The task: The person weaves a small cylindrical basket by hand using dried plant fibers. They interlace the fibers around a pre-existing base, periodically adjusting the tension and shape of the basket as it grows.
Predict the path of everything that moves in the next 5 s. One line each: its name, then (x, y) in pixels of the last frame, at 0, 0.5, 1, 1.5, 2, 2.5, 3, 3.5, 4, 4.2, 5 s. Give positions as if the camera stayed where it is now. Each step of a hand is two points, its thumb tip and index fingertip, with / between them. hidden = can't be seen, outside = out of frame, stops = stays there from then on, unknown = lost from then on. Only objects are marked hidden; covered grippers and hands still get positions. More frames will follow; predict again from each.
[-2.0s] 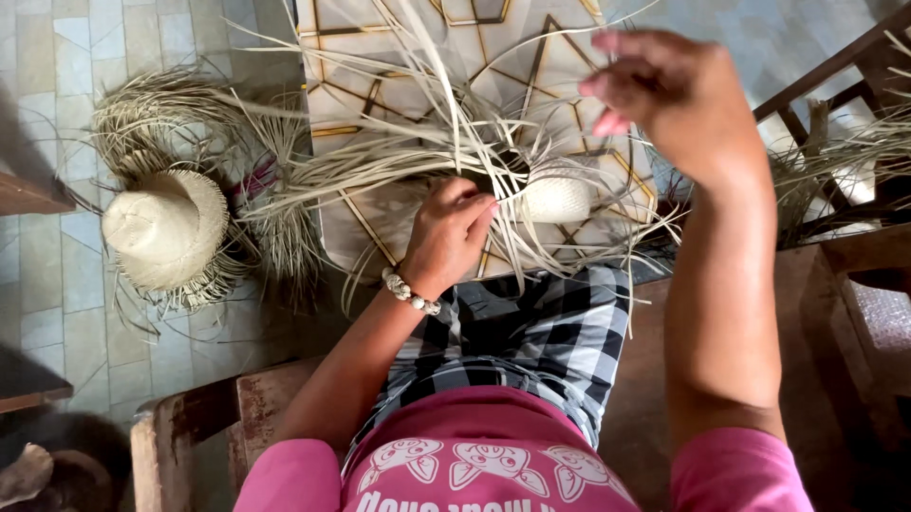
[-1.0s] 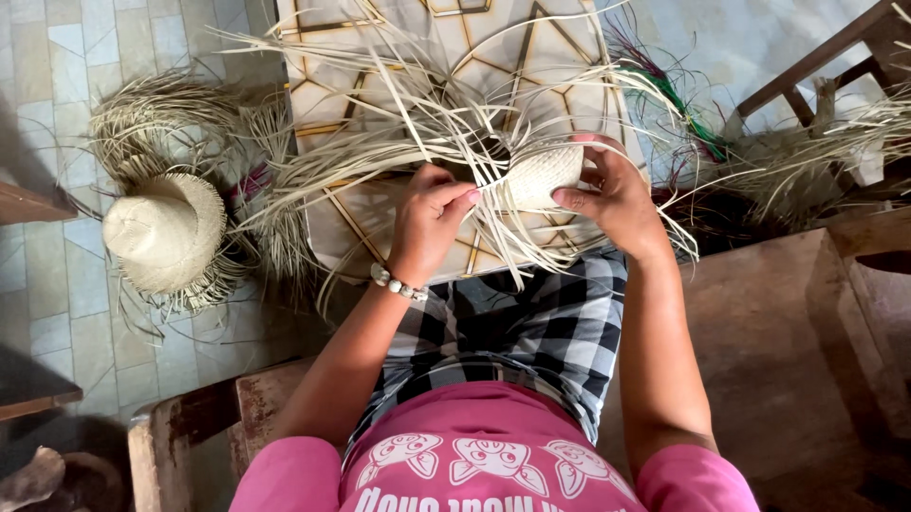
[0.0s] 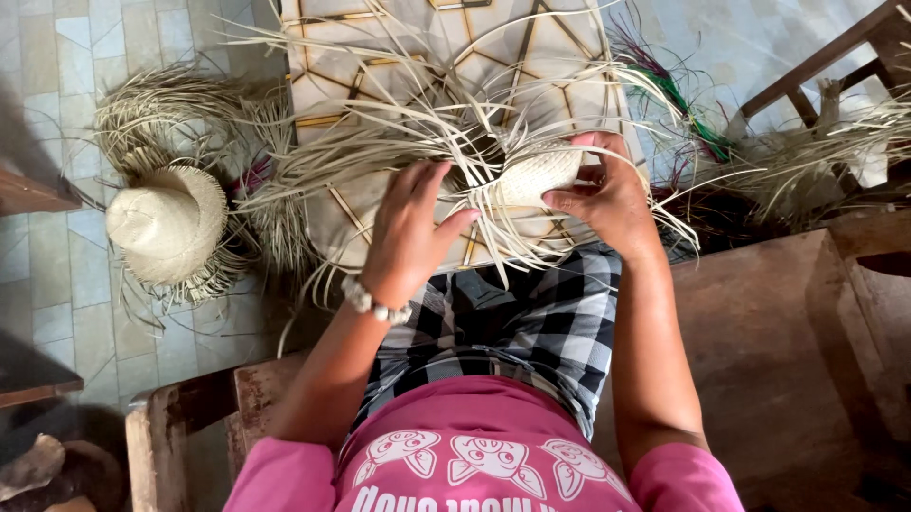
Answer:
partly woven straw basket with loose fiber ends: (531, 174) (533, 172) (526, 183) (523, 187) (522, 200) (532, 185) (536, 151) (534, 162) (540, 169) (540, 173) (551, 158)
left hand: (473, 212)/(446, 167) (499, 189)/(485, 179) (495, 192)/(482, 189) (486, 222)/(481, 220) (484, 241)/(485, 239) (498, 211)/(490, 210) (502, 161)/(488, 167) (498, 184)/(492, 178) (511, 162)/(504, 172) (519, 139)/(509, 142) (500, 203)/(506, 205)
right hand: (544, 208)/(579, 151) (538, 209)/(574, 156) (552, 159)/(564, 137) (542, 231)/(529, 205) (532, 271)/(521, 228) (530, 278)/(525, 244) (545, 255)/(546, 259) (524, 213)/(548, 144) (532, 199)/(543, 140) (533, 186)/(542, 133) (564, 137)/(555, 130)

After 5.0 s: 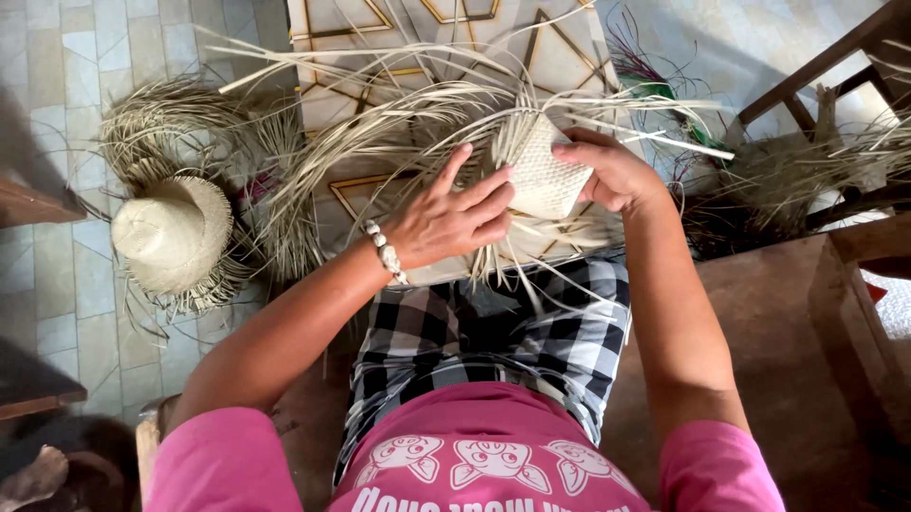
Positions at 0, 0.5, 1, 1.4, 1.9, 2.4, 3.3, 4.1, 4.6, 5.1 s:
partly woven straw basket with loose fiber ends: (542, 168) (557, 175) (572, 191) (615, 214) (623, 256) (620, 261) (603, 232) (556, 249) (530, 251) (500, 233)
left hand: (493, 212)/(498, 214) (515, 206)/(508, 211) (518, 204)/(523, 206) (602, 198)/(591, 200) (652, 215)/(642, 223) (640, 193)/(622, 226) (587, 182)/(605, 186) (489, 205)/(488, 215) (477, 196)/(488, 168) (494, 184)/(512, 176)
right hand: (554, 147)/(546, 140) (576, 149)/(557, 159) (580, 165)/(551, 167) (583, 191)/(558, 205) (576, 228)/(571, 261) (576, 245)/(589, 295) (619, 210)/(548, 232) (579, 314)/(644, 243) (570, 287)/(579, 222) (503, 304)/(554, 193)

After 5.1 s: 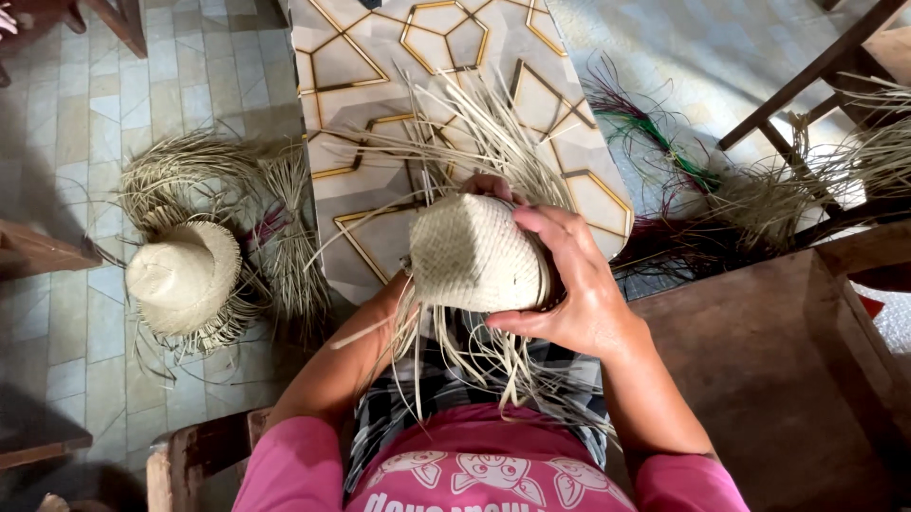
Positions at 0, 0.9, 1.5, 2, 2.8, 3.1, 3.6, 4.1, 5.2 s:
partly woven straw basket with loose fiber ends: (481, 255) (526, 176) (563, 160) (571, 188) (597, 235) (574, 245) (550, 227) (559, 188) (559, 199)
left hand: (475, 213)/(493, 206) (490, 220)/(490, 221) (491, 214)/(493, 216) (494, 204)/(495, 213) (516, 283)/(506, 287) (490, 276)/(480, 280) (489, 240)/(496, 229) (494, 218)/(515, 183) (506, 208)/(524, 187)
right hand: (485, 318)/(522, 216) (549, 206)/(565, 171) (593, 192)/(594, 171) (584, 197)/(643, 154) (637, 255)/(689, 228) (596, 275)/(635, 262) (570, 233)/(615, 197) (576, 210)/(605, 158) (579, 236)/(610, 158)

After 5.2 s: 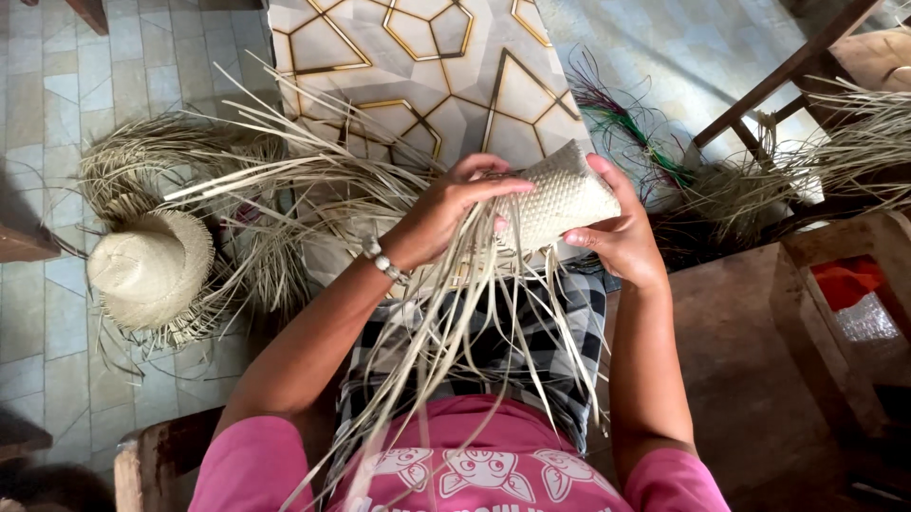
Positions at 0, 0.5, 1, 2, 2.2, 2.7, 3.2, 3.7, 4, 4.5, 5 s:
partly woven straw basket with loose fiber ends: (554, 198) (561, 197) (559, 203) (510, 210) (529, 161) (526, 141) (483, 199) (481, 196) (489, 194) stops
left hand: (500, 207)/(519, 185) (499, 195)/(503, 193) (503, 201)/(500, 195) (528, 264)/(524, 270) (535, 284)/(536, 286) (460, 274)/(483, 265) (403, 278)/(435, 266) (448, 195)/(438, 190) (445, 198)/(438, 190) (461, 210)/(453, 207) (471, 190)/(468, 184)
right hand: (572, 236)/(604, 157) (576, 232)/(612, 159) (624, 225)/(618, 172) (540, 216)/(528, 177) (573, 186)/(555, 122) (553, 164)/(534, 119) (491, 219)/(490, 177) (490, 227)/(491, 168) (498, 225)/(492, 164) (480, 202)/(480, 191) (485, 156)/(489, 170)

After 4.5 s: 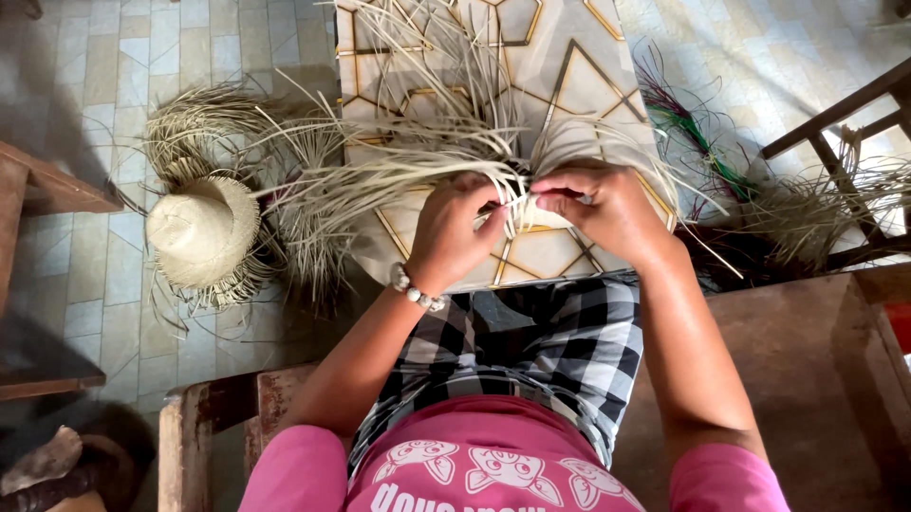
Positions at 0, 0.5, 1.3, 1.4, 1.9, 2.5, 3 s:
partly woven straw basket with loose fiber ends: (542, 201) (543, 199) (535, 188) (533, 182) (529, 178) stops
left hand: (511, 210)/(503, 205) (523, 189)/(520, 182) (515, 196)/(497, 189) (501, 195)/(492, 189) (488, 185)/(484, 187) (493, 186)/(492, 184) (486, 184)/(483, 183)
right hand: (534, 204)/(535, 193) (544, 156)/(547, 170) (550, 152)/(536, 135) (556, 147)/(550, 129) (521, 167)/(512, 155) (513, 152)/(519, 159) (504, 176)/(491, 153)

